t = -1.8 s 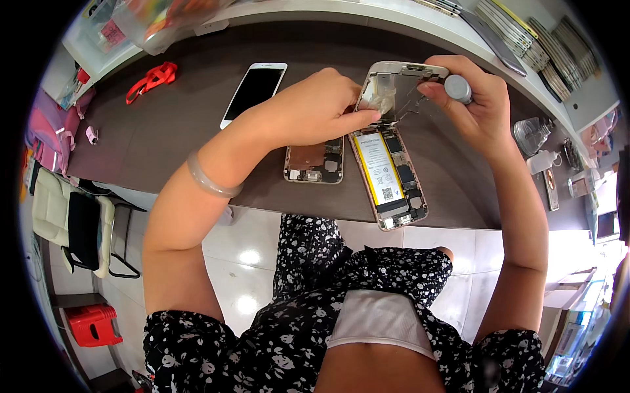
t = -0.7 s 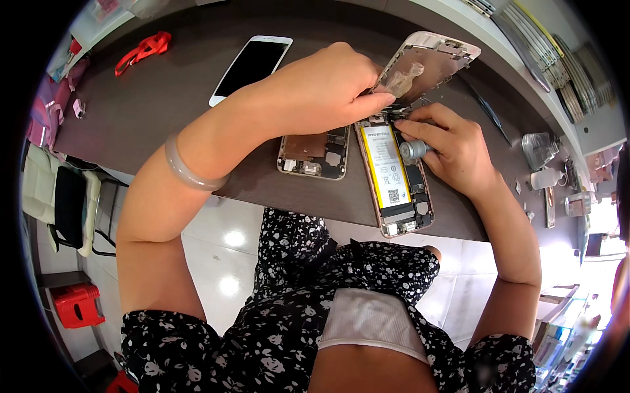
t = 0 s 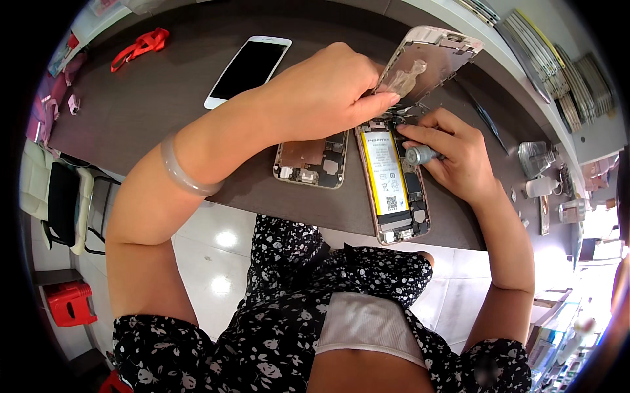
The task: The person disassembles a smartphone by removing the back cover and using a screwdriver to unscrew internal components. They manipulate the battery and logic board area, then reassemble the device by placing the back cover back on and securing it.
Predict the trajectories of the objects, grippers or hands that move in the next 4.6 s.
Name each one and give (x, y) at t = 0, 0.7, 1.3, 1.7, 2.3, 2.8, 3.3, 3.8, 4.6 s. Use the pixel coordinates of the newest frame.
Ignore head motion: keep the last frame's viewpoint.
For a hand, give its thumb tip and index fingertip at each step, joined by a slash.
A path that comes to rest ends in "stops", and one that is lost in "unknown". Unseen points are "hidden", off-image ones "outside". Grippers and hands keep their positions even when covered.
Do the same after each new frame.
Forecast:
white phone screen assembly: (422, 67) (428, 78) (422, 76) (383, 53) (398, 51) (419, 82) (425, 83) (422, 75) (422, 71)
gray precision screwdriver: (421, 154) (424, 158) (422, 157) (480, 155) (458, 160) (429, 153) (423, 153) stops
left hand: (392, 100)/(358, 104) (396, 107)/(359, 107) (389, 106)/(365, 105) (358, 76)/(327, 74) (389, 86)/(366, 92) (387, 106)/(374, 105) (393, 107)/(375, 105) stops
right hand: (418, 152)/(404, 128) (421, 158)/(407, 132) (420, 160)/(402, 133) (456, 125)/(462, 98) (445, 137)/(441, 120) (428, 150)/(412, 128) (420, 152)/(404, 132) stops

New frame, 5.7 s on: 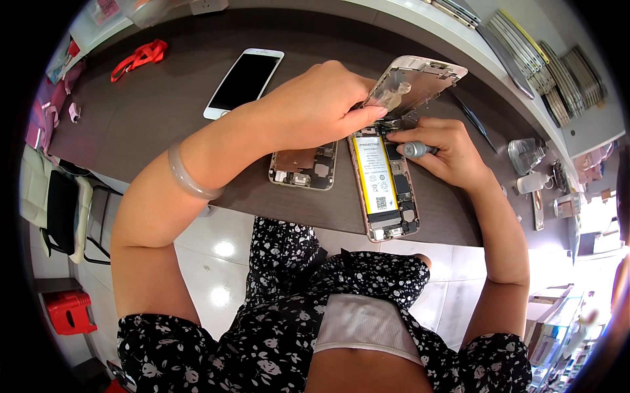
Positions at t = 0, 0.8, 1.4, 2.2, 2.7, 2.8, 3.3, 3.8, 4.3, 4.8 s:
gray precision screwdriver: (416, 149) (414, 148) (407, 158) (411, 152) (412, 156) (412, 155) (407, 160) (407, 153) (406, 159) (410, 160)

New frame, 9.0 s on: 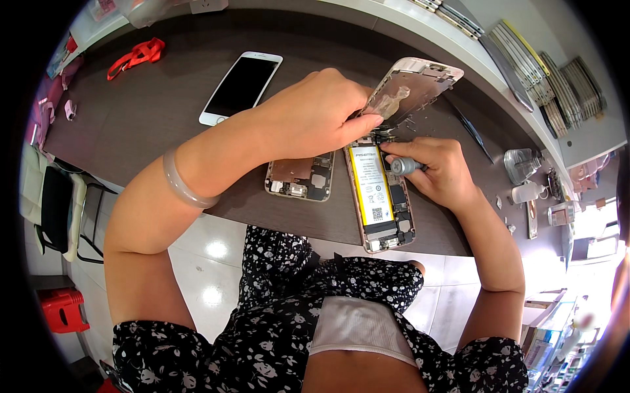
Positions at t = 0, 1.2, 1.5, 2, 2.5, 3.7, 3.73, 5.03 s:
white phone screen assembly: (408, 91) (405, 91) (408, 92) (410, 96) (411, 97) (417, 113) (415, 118) (388, 177)
gray precision screwdriver: (407, 165) (398, 170) (407, 167) (405, 168) (406, 172) (463, 161) (465, 162) (438, 217)
gold phone housing without battery: (300, 167) (300, 167) (300, 167) (300, 167) (300, 167) (300, 167) (300, 167) (294, 115)
left hand: (379, 122)/(347, 122) (380, 121)/(344, 124) (379, 122)/(345, 123) (381, 126)/(340, 127) (381, 126)/(344, 125) (379, 136)/(364, 128) (379, 139)/(367, 128) (254, 141)/(384, 88)
right hand: (400, 170)/(387, 148) (398, 171)/(386, 148) (400, 169)/(392, 147) (400, 169)/(389, 147) (401, 172)/(390, 149) (428, 143)/(470, 105) (429, 142)/(467, 106) (423, 195)/(421, 172)

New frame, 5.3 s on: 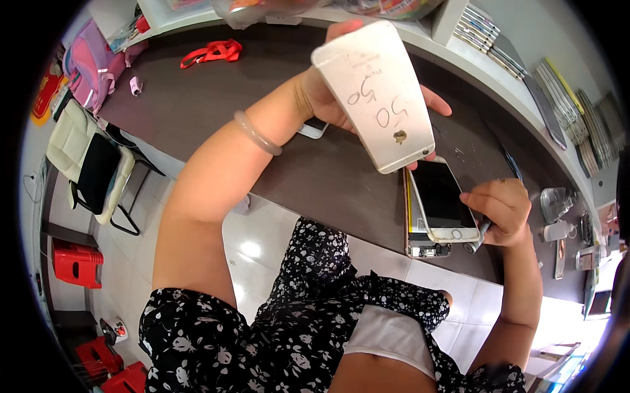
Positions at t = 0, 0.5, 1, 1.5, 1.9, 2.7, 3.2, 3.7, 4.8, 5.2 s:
white phone screen assembly: (441, 198) (445, 198) (441, 195) (441, 191) (453, 123) (460, 125) (459, 121) (458, 123) stops
gray precision screwdriver: (477, 238) (480, 235) (479, 236) (479, 230) (495, 193) (455, 190) (452, 190) (451, 191) (442, 186) (445, 189)
gold phone housing without battery: (377, 96) (380, 101) (375, 121) (359, 142) stops
left hand: (343, 4)/(449, 112) (362, 10)/(448, 116) (375, 131)/(427, 96) (365, 175)/(418, 107) (420, 143)/(390, 141) (424, 147)/(399, 143) stops
right hand: (464, 218)/(468, 198) (465, 218)/(469, 197) (464, 217)/(469, 197) (464, 207)/(469, 190) (471, 166)/(480, 157) (448, 190)/(441, 169) stops

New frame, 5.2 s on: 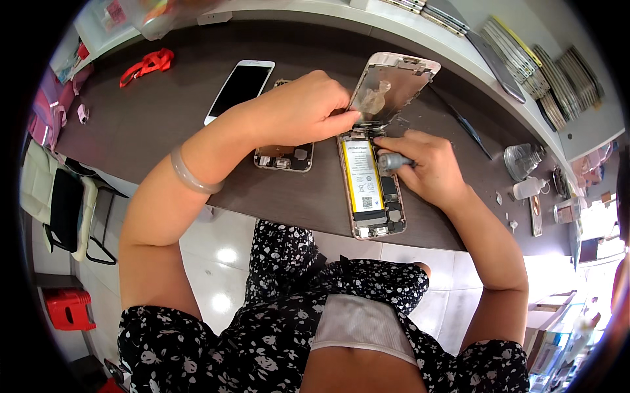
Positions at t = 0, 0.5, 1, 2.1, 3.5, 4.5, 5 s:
white phone screen assembly: (390, 89) (394, 90) (393, 88) (398, 93) (398, 96) (399, 90) (401, 97)
gray precision screwdriver: (394, 162) (395, 169) (383, 173) (406, 160) (400, 164) stops

